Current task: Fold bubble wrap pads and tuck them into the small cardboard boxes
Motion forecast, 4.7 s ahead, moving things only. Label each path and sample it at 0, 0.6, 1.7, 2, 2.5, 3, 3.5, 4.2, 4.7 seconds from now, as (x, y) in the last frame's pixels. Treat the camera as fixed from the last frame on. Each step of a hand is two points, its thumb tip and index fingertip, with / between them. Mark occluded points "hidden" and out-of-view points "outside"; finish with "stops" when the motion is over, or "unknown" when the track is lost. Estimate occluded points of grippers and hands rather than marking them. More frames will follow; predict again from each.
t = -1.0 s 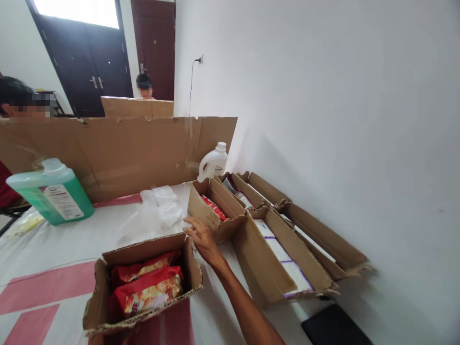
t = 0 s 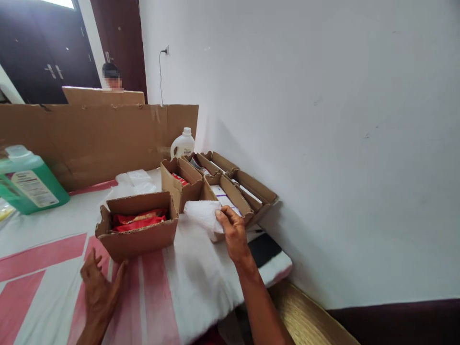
clear bubble wrap sheet: (203, 217) (161, 282) (129, 300) outside (127, 313) (157, 306) (171, 301) (157, 306) (156, 325)
left hand: (130, 259)/(97, 244) (145, 292)/(148, 284) (112, 320)/(85, 339) (83, 300)/(104, 309) outside/(94, 300) (136, 334)/(136, 324) (132, 329)/(137, 301) (140, 321)/(126, 290) outside
right hand: (216, 210)/(216, 218) (162, 275)/(178, 274) (188, 259)/(192, 259) outside/(147, 271) (158, 272)/(169, 287) (156, 262)/(166, 262) (127, 324)/(138, 279) (179, 275)/(187, 249) (212, 322)/(188, 305)

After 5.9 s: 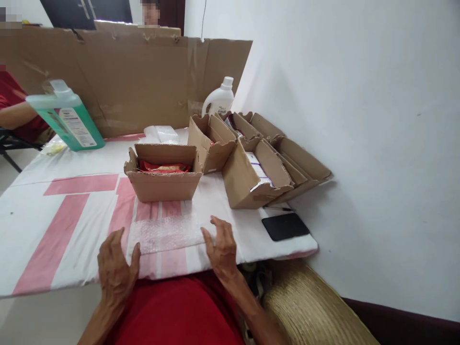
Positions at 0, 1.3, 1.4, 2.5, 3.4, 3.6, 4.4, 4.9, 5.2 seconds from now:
clear bubble wrap sheet: (167, 233) (176, 240) (172, 244) (197, 230) (194, 239) (187, 241) (176, 236) (181, 234) (176, 234)
left hand: (139, 244)/(125, 227) (157, 264)/(160, 250) (162, 279)/(161, 246) (184, 237)/(184, 221) (194, 251)/(197, 246) (193, 254)/(188, 236) (162, 227)/(155, 212) (172, 250)/(173, 228) (173, 236)/(171, 213)
right hand: (203, 229)/(207, 216) (163, 254)/(162, 254) (172, 257)/(168, 256) (204, 237)/(208, 229) (204, 246)/(193, 239) unknown

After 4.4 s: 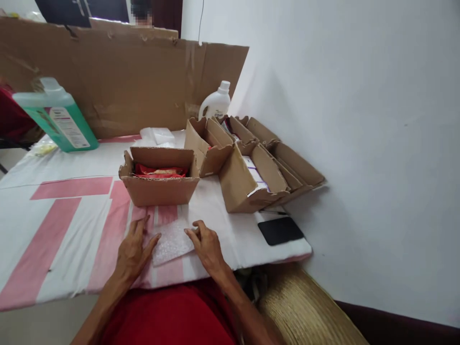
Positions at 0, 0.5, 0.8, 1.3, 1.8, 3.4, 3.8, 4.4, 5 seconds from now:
small cardboard box with red snack packets: (160, 177) (160, 177) (160, 177) (160, 177) (160, 177) (167, 189) (108, 184) outside (63, 146)
clear bubble wrap sheet: (172, 242) (177, 241) (172, 241) (159, 167) (165, 169) (166, 189) (123, 181) (6, 156) (8, 156)
left hand: (157, 234)/(151, 218) (168, 258)/(169, 235) (169, 243)/(167, 219) (139, 171)/(136, 172) (146, 164)/(147, 157) (132, 215)/(123, 204) (105, 224)/(80, 217) (50, 191)/(6, 196) (57, 193)/(27, 196)
right hand: (188, 228)/(190, 226) (189, 238)/(191, 230) (182, 239)/(184, 238) (183, 160)/(185, 164) (180, 167)/(182, 164) unknown

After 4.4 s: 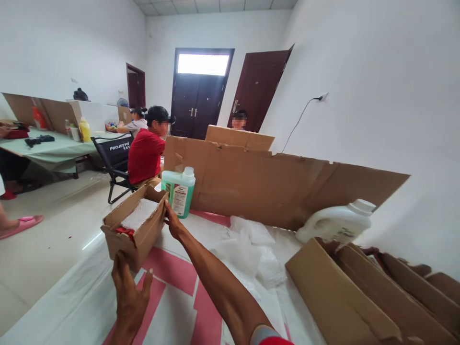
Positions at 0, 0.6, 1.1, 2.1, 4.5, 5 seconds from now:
small cardboard box with red snack packets: (137, 226) (190, 298) stops
small cardboard box with red and beige packets: (334, 292) (334, 292) (334, 292) outside hidden outside
long clear bubble wrap sheet: hidden hidden (253, 285) (253, 285) outside outside
left hand: (150, 268)/(119, 254) (152, 272)/(128, 255) outside/(305, 329) (267, 335)/(259, 309) unknown
right hand: (167, 202)/(161, 203) (173, 224)/(169, 227) outside unknown

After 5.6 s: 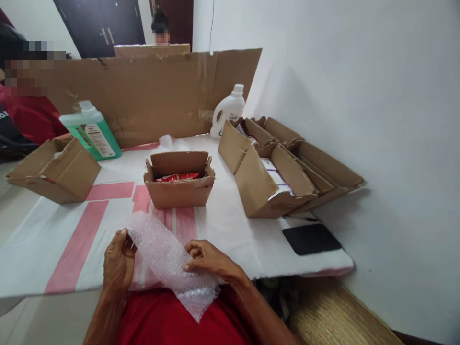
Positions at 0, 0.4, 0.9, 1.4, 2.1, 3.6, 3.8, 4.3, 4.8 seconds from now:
long clear bubble wrap sheet: (171, 262) (164, 249) (183, 238) (180, 241) (186, 265) (185, 277) (178, 280) (187, 258) (184, 250)
left hand: (129, 230)/(127, 235) (124, 248)/(122, 254) (161, 249)/(158, 235) (157, 246)/(160, 244) (168, 254)/(170, 258) (179, 252)/(181, 257) (173, 237)/(170, 245) (183, 223)/(184, 225) (180, 262)/(183, 242)
right hand: (185, 270)/(187, 261) (196, 237)/(207, 247) (211, 242)/(214, 232) (217, 245)/(215, 251) (211, 245)/(212, 252) (217, 234)/(227, 249) (223, 236)/(228, 251) (239, 232)/(241, 257) (155, 270)/(161, 236)

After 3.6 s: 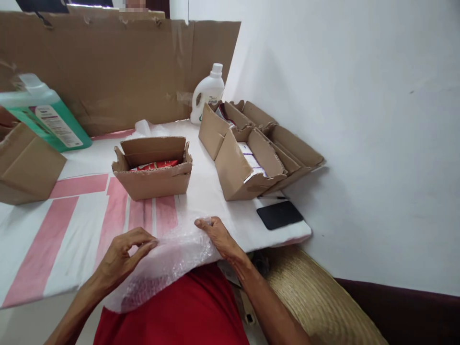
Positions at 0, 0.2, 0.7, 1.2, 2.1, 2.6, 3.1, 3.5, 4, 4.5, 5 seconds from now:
long clear bubble wrap sheet: (164, 265) (157, 270) (167, 246) (166, 239) (165, 244) (164, 245) (163, 229) (160, 227) (160, 227) (170, 218) (175, 214)
left hand: (155, 243)/(158, 247) (149, 228)/(147, 237) (161, 212)/(163, 215) (161, 250)/(163, 231) (104, 245)/(83, 226) (106, 281)/(123, 260) (114, 250)/(114, 248) (114, 235)/(111, 232) (159, 238)/(152, 216) (127, 251)/(125, 231) (125, 237)/(133, 234)
right hand: (195, 220)/(205, 233) (200, 221)/(207, 235) (216, 215)/(219, 238) (133, 263)/(139, 228) (206, 223)/(215, 201) (221, 255)/(207, 236) (212, 227)/(213, 230) (211, 220)/(213, 221) (154, 248)/(162, 217) (198, 227)/(211, 204) (173, 231)/(171, 233)

